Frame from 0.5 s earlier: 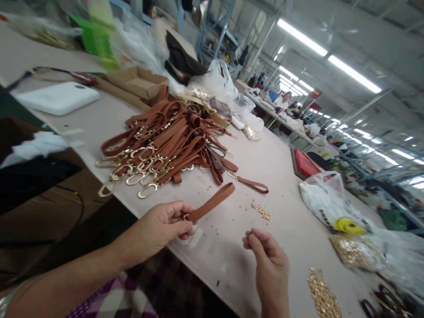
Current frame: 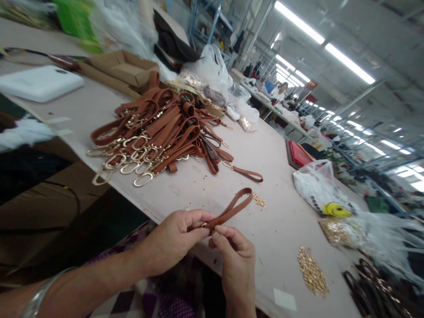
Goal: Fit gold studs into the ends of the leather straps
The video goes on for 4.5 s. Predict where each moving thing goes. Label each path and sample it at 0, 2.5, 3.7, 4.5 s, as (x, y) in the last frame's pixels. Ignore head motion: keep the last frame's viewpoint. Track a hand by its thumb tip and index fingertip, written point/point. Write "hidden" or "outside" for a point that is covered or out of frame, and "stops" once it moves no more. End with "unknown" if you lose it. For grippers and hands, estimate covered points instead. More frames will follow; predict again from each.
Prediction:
brown leather loop strap with gold clasp: (229, 213) (225, 201) (239, 229) (243, 233)
left hand: (213, 232)/(226, 224) (203, 214)/(211, 202) (218, 234)/(217, 237) (217, 240)/(225, 244)
right hand: (215, 234)/(213, 232) (319, 285)/(314, 278) (299, 272)/(294, 265) (231, 249)/(228, 248)

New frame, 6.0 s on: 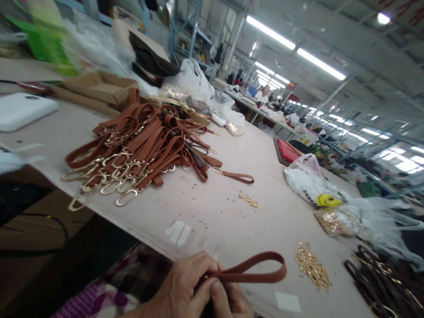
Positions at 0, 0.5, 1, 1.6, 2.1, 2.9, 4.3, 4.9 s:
brown leather loop strap with gold clasp: (237, 177) (237, 177) (237, 172) (233, 171) (235, 177) (243, 224) (241, 233) (233, 230)
left hand: (217, 279)/(220, 285) (232, 211)/(235, 203) (224, 173)/(222, 173) (225, 178)/(223, 172) (227, 179)/(226, 175) (226, 241)/(239, 237) (227, 261)/(231, 254) (221, 257)/(223, 257)

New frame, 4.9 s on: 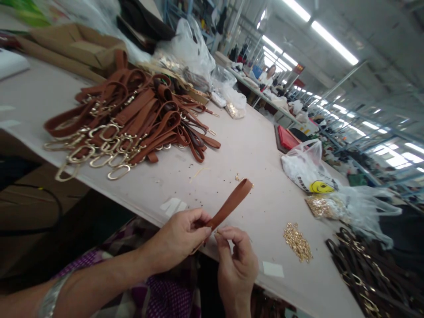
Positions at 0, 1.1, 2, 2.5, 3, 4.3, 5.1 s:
brown leather loop strap with gold clasp: (227, 208) (236, 216) (237, 249) hidden hidden hidden hidden
brown leather loop strap with gold clasp: hidden hidden hidden hidden hidden (210, 189) (215, 210)
left hand: (214, 231)/(216, 231) (210, 240)/(222, 238) (210, 265)/(212, 265) (170, 159)/(168, 150) (151, 148)/(147, 146) (201, 203)/(205, 198) (204, 221)/(204, 226)
right hand: (222, 238)/(220, 238) (221, 236)/(233, 231) unknown

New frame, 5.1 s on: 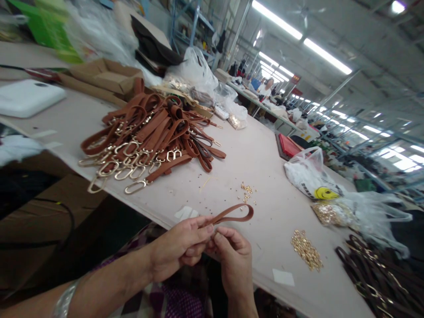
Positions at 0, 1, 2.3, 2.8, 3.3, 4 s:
brown leather loop strap with gold clasp: (227, 216) (220, 229) (239, 240) (224, 203) (229, 216) (224, 214)
left hand: (218, 226)/(217, 231) (214, 249)/(224, 235) (208, 256)/(221, 244) (211, 227)/(214, 215) (219, 229)/(218, 226) (207, 233)/(209, 235)
right hand: (216, 234)/(214, 234) (219, 245)/(217, 242) (215, 250)/(221, 251) (295, 245)/(293, 240) (296, 241)/(290, 235) (216, 241)/(213, 238)

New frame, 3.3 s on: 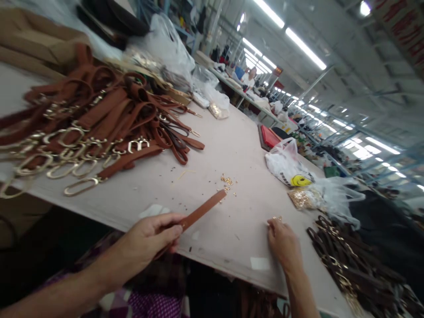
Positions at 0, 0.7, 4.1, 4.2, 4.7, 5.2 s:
brown leather loop strap with gold clasp: (126, 162) (126, 162) (153, 178) (160, 181) (181, 190) (188, 189)
left hand: (186, 229)/(189, 224) (173, 235)/(177, 236) (143, 198)/(154, 183) (151, 201)/(158, 186) (172, 211)/(173, 210) (172, 210)/(180, 205)
right hand: (271, 228)/(266, 223) (184, 242)/(179, 240) (261, 261)/(251, 250) (252, 252)/(241, 243) (221, 199)/(214, 201) (208, 203)/(206, 203)

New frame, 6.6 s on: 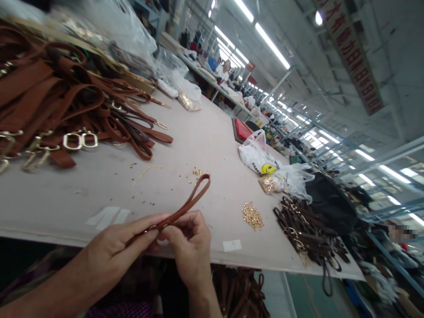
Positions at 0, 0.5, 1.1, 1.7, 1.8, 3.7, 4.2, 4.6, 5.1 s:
brown leather loop strap with gold clasp: (184, 207) (164, 191) (171, 199) (180, 202) (179, 200) hidden hidden hidden hidden
left hand: (161, 231)/(172, 216) (136, 209)/(151, 203) (149, 218)/(156, 214) (147, 223)/(162, 216) (147, 223)/(161, 217) (70, 130)/(47, 122) (52, 124)/(43, 129) unknown
right hand: (172, 227)/(178, 224) (245, 207)/(242, 205) (201, 217)/(204, 214) (162, 222)/(160, 224) (162, 221)/(162, 220) unknown

